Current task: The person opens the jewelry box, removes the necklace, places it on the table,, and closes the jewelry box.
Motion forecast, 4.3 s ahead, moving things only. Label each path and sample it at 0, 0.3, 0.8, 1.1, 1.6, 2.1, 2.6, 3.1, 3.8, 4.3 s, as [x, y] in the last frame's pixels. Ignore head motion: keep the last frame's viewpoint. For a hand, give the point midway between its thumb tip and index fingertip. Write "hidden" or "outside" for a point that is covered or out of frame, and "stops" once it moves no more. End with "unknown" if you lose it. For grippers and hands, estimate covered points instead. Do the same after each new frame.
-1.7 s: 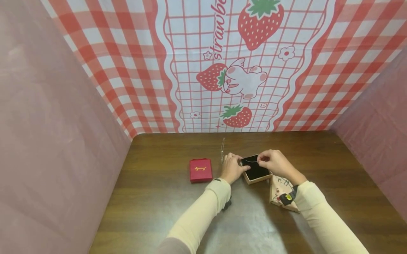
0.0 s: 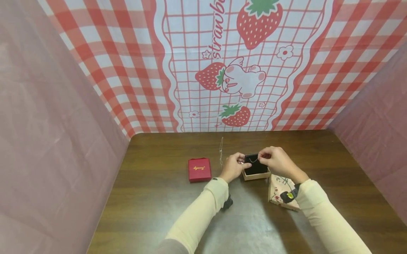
thin gold necklace: [254, 162] [254, 160] [255, 156] [255, 155] [256, 151] [258, 149] [257, 146] [258, 143] [269, 142] [268, 142]
right hand: [263, 160] [264, 159] [265, 156] [265, 154] [266, 151] [265, 145] [261, 142] [264, 137] [273, 134] [271, 136]

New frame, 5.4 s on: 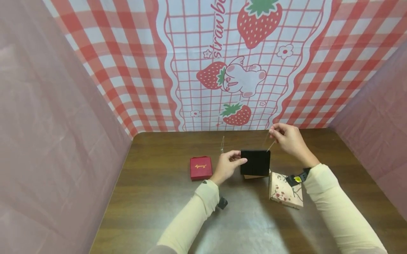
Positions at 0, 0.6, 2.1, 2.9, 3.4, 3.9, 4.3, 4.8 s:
thin gold necklace: [270, 143] [270, 141] [276, 139] [283, 138] [288, 143] [292, 141] [288, 138] [287, 148]
right hand: [273, 130] [273, 125] [280, 126] [287, 122] [295, 128] [299, 122] [299, 131] [294, 158]

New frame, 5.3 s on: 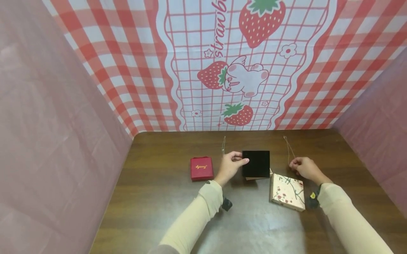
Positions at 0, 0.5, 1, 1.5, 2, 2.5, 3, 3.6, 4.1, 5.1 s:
right hand: [293, 166] [294, 170] [293, 172] [295, 174] [295, 173] [296, 172] [293, 167] [286, 159] [281, 154] [266, 159]

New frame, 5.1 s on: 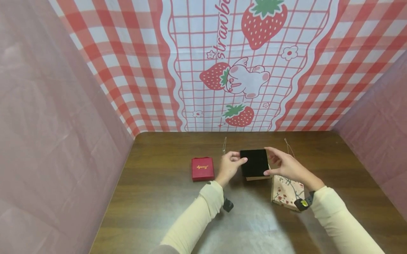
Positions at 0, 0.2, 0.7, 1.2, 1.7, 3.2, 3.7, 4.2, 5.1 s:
left hand: [247, 157] [247, 156] [247, 157] [247, 155] [247, 153] [251, 159] [250, 160] [250, 160] [253, 164]

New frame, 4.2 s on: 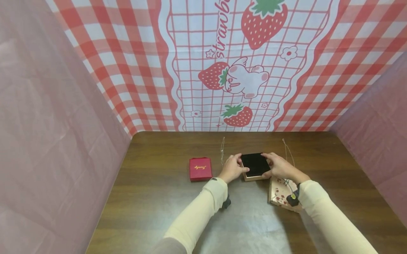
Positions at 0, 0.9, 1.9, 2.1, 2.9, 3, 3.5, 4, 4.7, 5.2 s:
left hand: [249, 160] [251, 165] [253, 169] [252, 170] [252, 166] [252, 165] [249, 161] [249, 162] [248, 165] [248, 166]
right hand: [264, 164] [262, 162] [260, 168] [260, 168] [260, 167] [261, 167] [262, 164] [270, 163] [279, 179] [284, 191]

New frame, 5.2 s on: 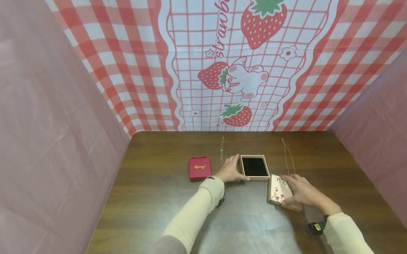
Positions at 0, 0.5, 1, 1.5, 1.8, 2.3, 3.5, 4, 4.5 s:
beige jewelry box base: [255, 169] [255, 169] [255, 169] [255, 169] [256, 170] [256, 170] [251, 171] [246, 170] [243, 171]
floral jewelry box lid: [284, 192] [283, 192] [283, 192] [284, 192] [283, 190] [284, 182] [267, 167] [261, 167] [255, 167]
right hand: [284, 190] [286, 192] [286, 193] [287, 192] [287, 190] [288, 182] [272, 167] [265, 166] [260, 165]

